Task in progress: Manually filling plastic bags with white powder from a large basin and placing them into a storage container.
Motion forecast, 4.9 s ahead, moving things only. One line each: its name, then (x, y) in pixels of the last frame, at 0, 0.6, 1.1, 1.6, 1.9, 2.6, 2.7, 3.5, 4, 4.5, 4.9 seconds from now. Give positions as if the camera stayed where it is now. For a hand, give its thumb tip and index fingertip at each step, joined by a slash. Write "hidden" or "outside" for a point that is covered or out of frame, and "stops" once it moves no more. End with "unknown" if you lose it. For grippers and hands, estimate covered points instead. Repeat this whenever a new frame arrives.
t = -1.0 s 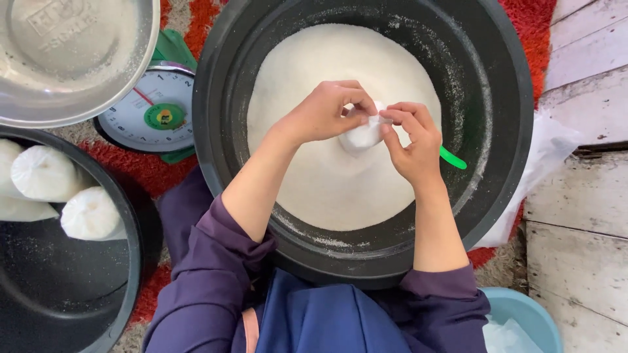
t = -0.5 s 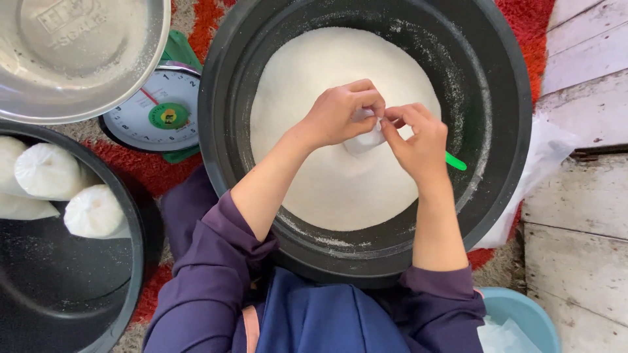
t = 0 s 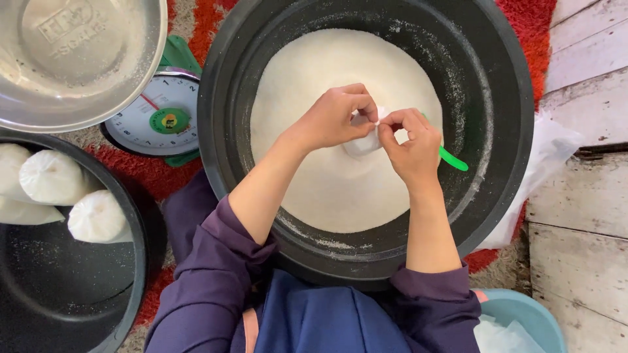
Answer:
left hand: (369, 128)/(369, 122) (372, 125)/(370, 123) (371, 125)/(367, 123) (369, 126)/(367, 122) (367, 127)/(365, 123) (360, 131)/(362, 127) (359, 130)/(362, 124) (357, 125)/(368, 112) (352, 114)/(374, 111) (363, 97)/(367, 104) (372, 137)/(385, 99)
right hand: (383, 125)/(382, 126) (379, 126)/(392, 117) (382, 124)/(389, 115) (381, 125)/(383, 122) (383, 122)/(384, 120) (380, 121)/(381, 120) (382, 119)/(384, 118) (363, 138)/(382, 125) (373, 131)/(384, 131) (382, 130)/(397, 108) (376, 131)/(381, 128)

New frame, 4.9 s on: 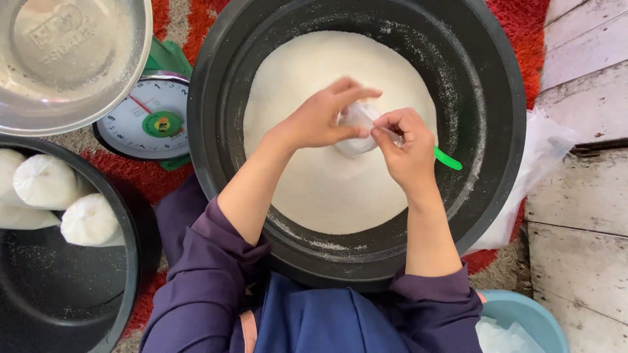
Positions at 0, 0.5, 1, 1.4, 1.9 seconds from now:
left hand: (367, 135)/(378, 96) (369, 119)/(369, 113) (375, 117)/(375, 108) (370, 111)/(372, 106) (371, 114)/(369, 114)
right hand: (371, 129)/(375, 126) (370, 127)/(377, 130) (384, 134)/(392, 115) (392, 129)/(400, 130) (402, 128)/(396, 117)

